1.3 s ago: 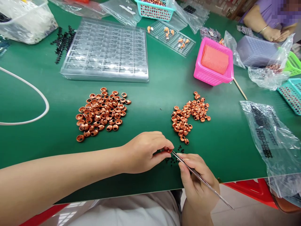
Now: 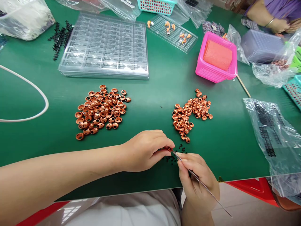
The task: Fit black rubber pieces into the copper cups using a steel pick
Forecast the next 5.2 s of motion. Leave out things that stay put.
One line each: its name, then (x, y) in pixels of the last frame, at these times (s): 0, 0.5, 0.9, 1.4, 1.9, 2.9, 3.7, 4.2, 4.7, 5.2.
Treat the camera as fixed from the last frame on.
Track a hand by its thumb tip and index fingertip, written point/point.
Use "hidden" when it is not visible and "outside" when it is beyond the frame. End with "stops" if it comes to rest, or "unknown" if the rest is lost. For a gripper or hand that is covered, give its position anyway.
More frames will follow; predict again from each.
steel tweezers: (201, 183) (200, 187) (193, 187) (190, 184) (195, 182) (200, 184) (201, 186) (204, 186) (194, 196) (183, 207)
copper cup: (169, 149) (169, 149) (169, 149) (170, 148) (170, 149) (169, 152) (169, 151) (170, 151) (172, 157) (171, 167)
left hand: (170, 151)/(174, 151) (171, 152)/(174, 151) (170, 151)/(173, 150) (171, 150)/(174, 150) (171, 151)/(174, 150) (170, 150)/(171, 154) (170, 151)/(174, 154) (171, 153)/(174, 155) (172, 162)/(176, 161) (172, 171)/(175, 174)
right hand: (181, 164)/(182, 163) (179, 166)/(181, 164) (176, 167)/(177, 164) (179, 166)/(178, 165) (180, 167)/(181, 166) (180, 167)/(180, 165) (180, 166)/(180, 166) (182, 166)/(183, 166) (195, 178)/(187, 169) (179, 181)/(170, 171)

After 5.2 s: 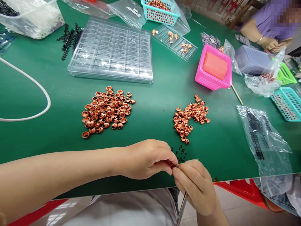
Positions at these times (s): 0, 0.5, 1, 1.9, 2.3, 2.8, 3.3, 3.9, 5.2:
steel tweezers: (183, 203) (182, 200) (182, 200) (201, 197) (182, 190) (182, 190) (210, 188) (247, 186) (227, 171)
left hand: (174, 169)/(177, 171) (173, 168)/(177, 172) (171, 167)/(175, 172) (174, 167)/(176, 164) (174, 167)/(176, 165) (172, 164)/(175, 166) (169, 169)/(172, 168) (137, 124)/(141, 121) (163, 148)/(169, 145)
right hand: (179, 179)/(171, 169) (183, 183)/(169, 171) (180, 184)/(167, 174) (184, 169)/(185, 167) (176, 173)/(170, 166) (175, 176)/(168, 166) unknown

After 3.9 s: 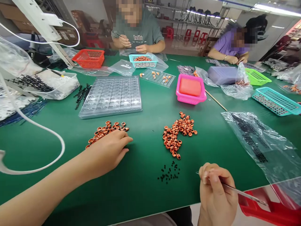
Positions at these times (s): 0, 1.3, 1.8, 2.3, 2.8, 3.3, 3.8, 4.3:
steel tweezers: (231, 189) (217, 178) (190, 182) (151, 200) (169, 168) (180, 166) (183, 168) (205, 168)
copper cup: hidden (154, 164) (154, 162) (148, 145) (148, 146) (149, 149) (152, 159) (168, 163)
bunch of small black rubber pieces: (169, 172) (169, 172) (169, 172) (169, 172) (171, 169) (172, 166) (173, 164) (177, 166)
left hand: (129, 147)/(134, 144) (153, 165)/(160, 162) (154, 165)/(160, 160) (151, 148)/(153, 144) (150, 148)/(152, 145) (151, 151)/(154, 147) (154, 162)/(159, 158) (168, 166)/(173, 164)
right hand: (213, 174)/(212, 176) (204, 168)/(199, 167) (179, 184)/(178, 179) (146, 213)/(147, 201) (165, 167)/(167, 166) (178, 164)/(177, 164) (181, 168)/(180, 167) (197, 167)/(198, 163)

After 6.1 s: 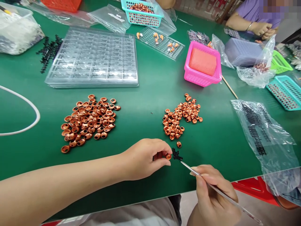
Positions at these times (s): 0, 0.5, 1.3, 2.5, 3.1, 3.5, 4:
steel tweezers: (220, 193) (204, 190) (201, 191) (201, 193) (200, 193) (200, 193) (197, 194)
right hand: (198, 177)/(204, 179) (185, 176)/(187, 176) (182, 176)/(183, 176) (182, 176)/(183, 175) (181, 176)/(182, 176) (180, 176)/(181, 175) (179, 177)/(178, 175)

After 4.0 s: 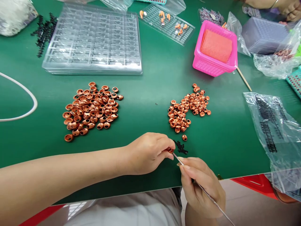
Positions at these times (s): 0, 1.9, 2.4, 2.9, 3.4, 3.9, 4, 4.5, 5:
steel tweezers: (204, 190) hidden (180, 188) (178, 189) (208, 182) (243, 173) (241, 173) (237, 172) (237, 173)
copper cup: (171, 150) (173, 157) (172, 164) (171, 165) (143, 137) (68, 145) stops
left hand: (173, 152)/(173, 154) (176, 167)/(176, 160) (175, 172)/(175, 170) (171, 173)/(173, 172) (143, 141)/(147, 140) (176, 143)/(177, 139) (185, 143)/(184, 141) (182, 139)/(182, 139) (188, 142)/(184, 140)

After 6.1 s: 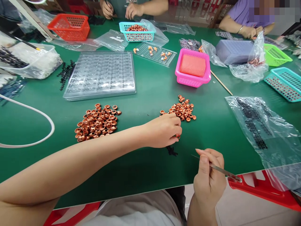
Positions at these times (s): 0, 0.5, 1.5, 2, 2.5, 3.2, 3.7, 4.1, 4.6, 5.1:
steel tweezers: (216, 168) (223, 172) (205, 165) (205, 175) (204, 174) (196, 175) stops
copper cup: (178, 136) (156, 177) (164, 148) stops
left hand: (178, 138)/(177, 138) (155, 182)/(160, 179) (163, 151)/(168, 149) (163, 151)/(167, 150) (163, 151)/(167, 150) (163, 154)/(168, 152) (163, 155)/(165, 153) (165, 155)/(172, 151) (166, 157)/(169, 151) (164, 153)/(171, 149)
right hand: (204, 158)/(197, 151) (211, 161)/(202, 155) (189, 160)/(189, 155) (188, 163)/(187, 160) (187, 163)/(186, 161) (179, 164)/(178, 159) stops

